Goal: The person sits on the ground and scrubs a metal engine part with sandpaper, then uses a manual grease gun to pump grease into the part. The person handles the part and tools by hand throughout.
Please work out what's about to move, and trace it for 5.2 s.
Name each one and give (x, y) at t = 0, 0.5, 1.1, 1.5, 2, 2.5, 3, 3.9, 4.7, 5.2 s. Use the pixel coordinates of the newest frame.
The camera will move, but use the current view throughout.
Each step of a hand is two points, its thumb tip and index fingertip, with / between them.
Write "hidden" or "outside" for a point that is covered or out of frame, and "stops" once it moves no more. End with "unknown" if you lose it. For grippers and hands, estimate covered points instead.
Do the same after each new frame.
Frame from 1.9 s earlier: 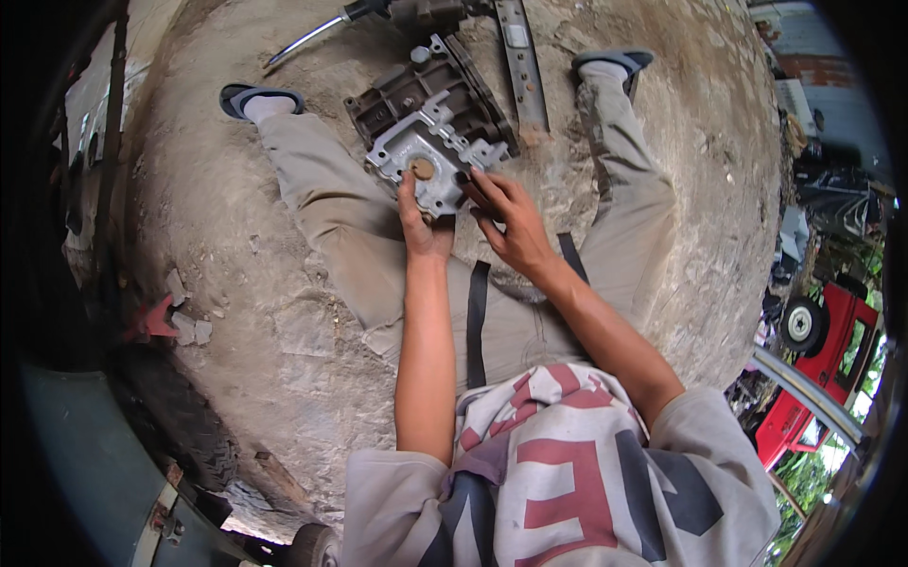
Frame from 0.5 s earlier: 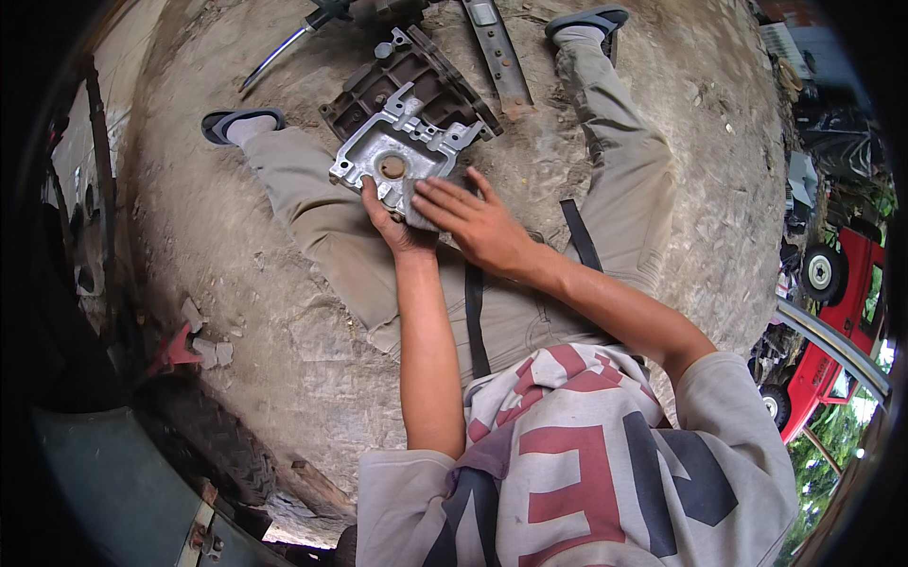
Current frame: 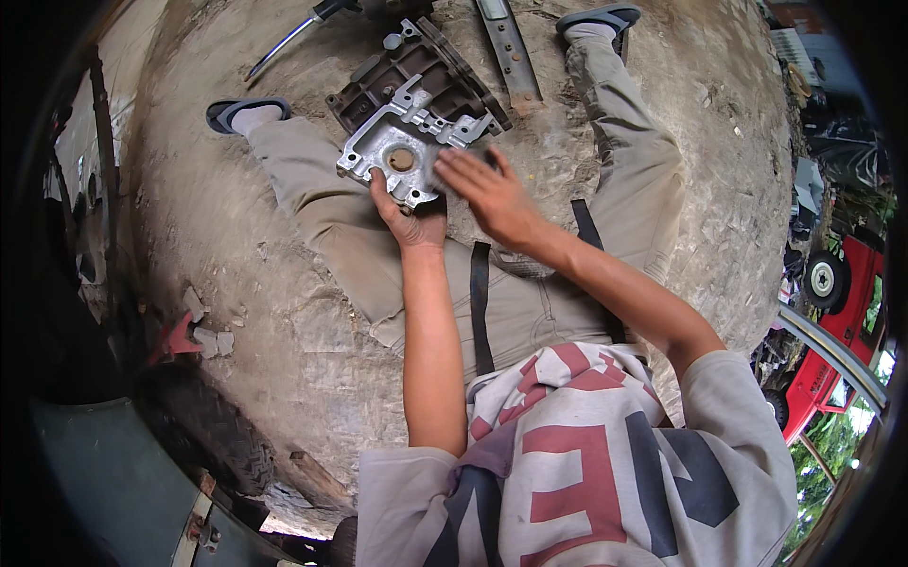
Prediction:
gray sandpaper piece: (450, 170) (447, 169) (447, 178) (426, 202) (426, 196) (451, 148) (487, 125) (437, 180) (493, 119) (474, 133)
left hand: (367, 171)/(397, 141) (362, 178)/(389, 145) (347, 188)/(382, 141) (345, 194)/(381, 146) (350, 190)/(382, 144) (369, 189)/(394, 152) (377, 182)/(395, 147) (372, 191)/(395, 155) (375, 181)/(396, 145) (373, 178)/(394, 143)
right hand: (475, 193)/(442, 158) (476, 190)/(439, 157) (473, 198)/(438, 165) (456, 223)/(417, 189) (456, 220)/(418, 184) (472, 182)/(440, 145) (491, 165)/(469, 124) (469, 202)/(430, 171) (501, 149)/(481, 113) (494, 160)/(462, 128)

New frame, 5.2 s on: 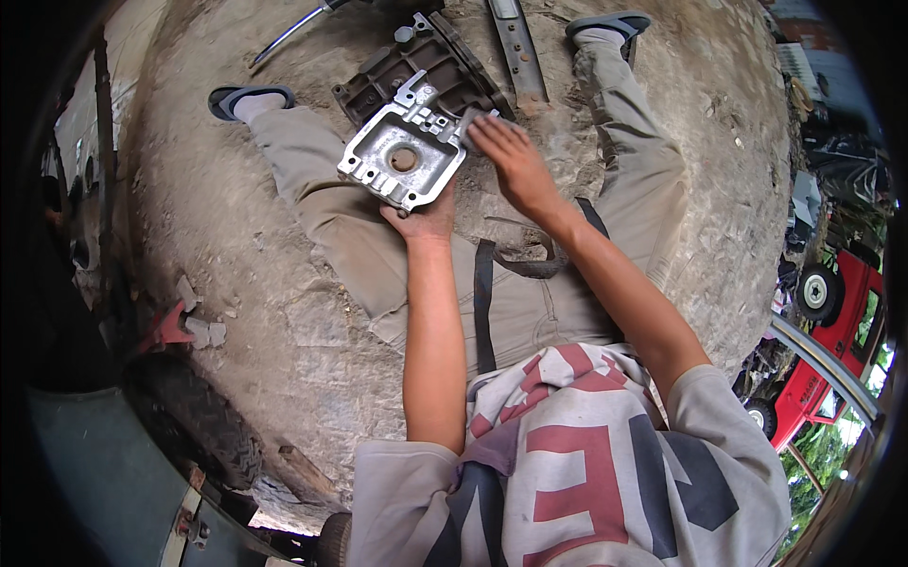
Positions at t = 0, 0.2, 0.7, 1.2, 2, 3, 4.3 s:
gray sandpaper piece: (481, 130) (479, 127) (497, 120) (482, 124) (476, 132) (479, 126) (482, 122)

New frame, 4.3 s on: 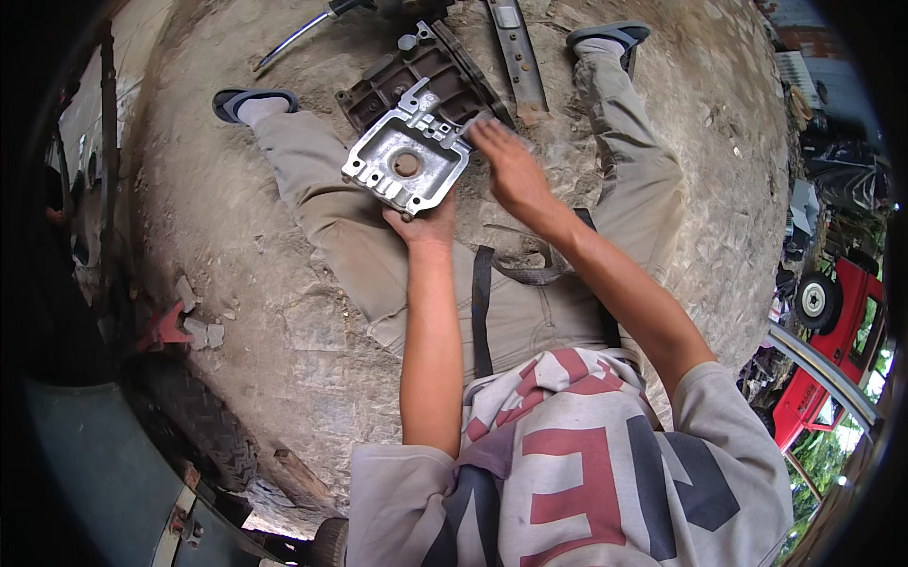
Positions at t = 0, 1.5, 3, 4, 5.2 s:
gray sandpaper piece: (482, 130) (415, 209) (467, 149) (488, 137) (491, 131)
left hand: (381, 179)/(402, 146) (364, 220)/(399, 180) (376, 186)/(396, 152) (387, 181)/(403, 149) (386, 185)/(401, 152)
right hand: (495, 167)/(469, 130) (446, 238)/(409, 216) (486, 184)/(456, 150) (502, 172)/(474, 138) (506, 165)/(484, 127)

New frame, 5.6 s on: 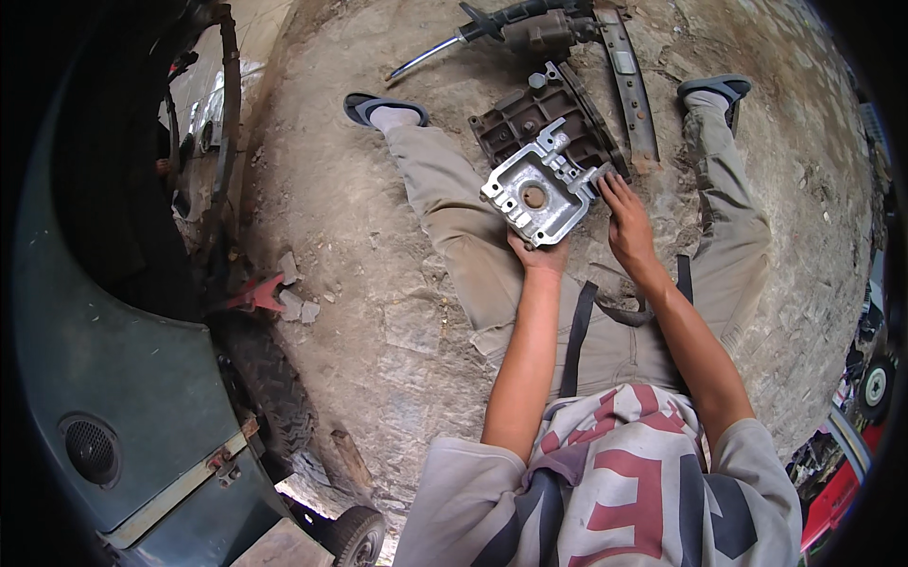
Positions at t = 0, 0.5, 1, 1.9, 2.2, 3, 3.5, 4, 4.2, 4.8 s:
gray sandpaper piece: (607, 180) (582, 200) (564, 214) (574, 215) (571, 217) (561, 220) (549, 233) (552, 235) (595, 183) (574, 202)
right hand: (616, 214)/(600, 177) (596, 238)/(572, 203) (579, 249)/(554, 213) (587, 249)/(565, 216) (584, 254)/(558, 220) (579, 255)/(550, 221) (575, 260)/(545, 230) (578, 259)/(546, 230) (603, 226)/(580, 190) (594, 237)/(564, 203)

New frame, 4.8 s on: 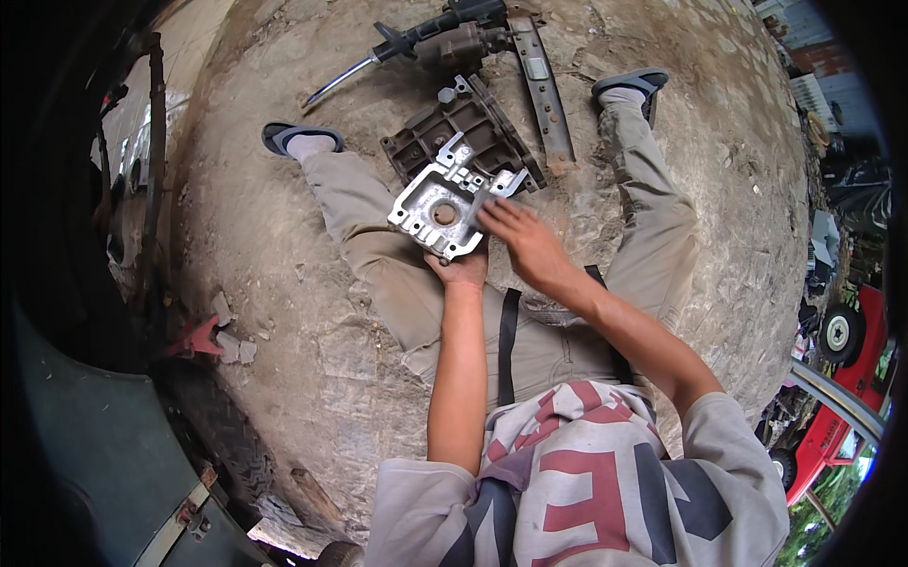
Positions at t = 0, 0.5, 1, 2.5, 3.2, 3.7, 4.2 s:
gray sandpaper piece: (490, 211) (501, 189) (527, 175) (511, 188) (504, 192) (514, 180) (525, 171)
right hand: (513, 244)/(480, 214) (520, 225)/(495, 191) (535, 211)/(514, 176) (533, 222)/(507, 192) (532, 226)/(500, 197) (531, 218)/(503, 186) (532, 204)/(509, 175)

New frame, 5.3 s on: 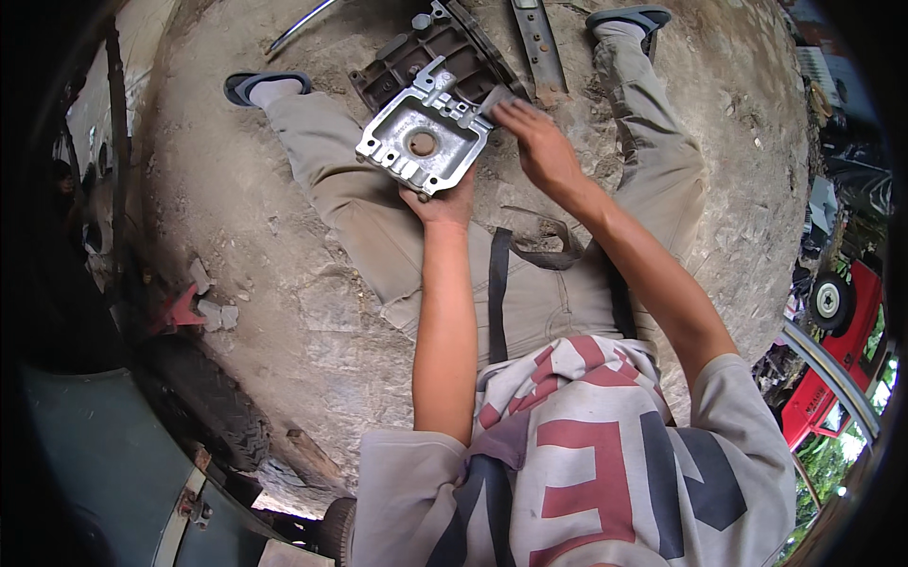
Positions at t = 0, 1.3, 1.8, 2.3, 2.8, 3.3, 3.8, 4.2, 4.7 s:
gray sandpaper piece: (501, 108) (443, 182) (449, 178) (471, 139) (483, 126) (500, 105) (517, 97) (466, 144) (463, 169)
left hand: (392, 158)/(417, 120) (386, 173)/(415, 139) (388, 173)/(418, 138) (400, 167)/(424, 134) (399, 163)/(421, 131) (391, 160)/(417, 125) (394, 156)/(419, 121) (394, 167)/(420, 131) (404, 170)/(425, 137)
right hand: (521, 143)/(487, 114) (476, 211)/(428, 186) (486, 204)/(440, 180) (506, 171)/(466, 146) (518, 163)/(478, 133) (517, 146)/(486, 112) (530, 133)/(500, 102) (507, 172)/(468, 147) (495, 195)/(455, 172)

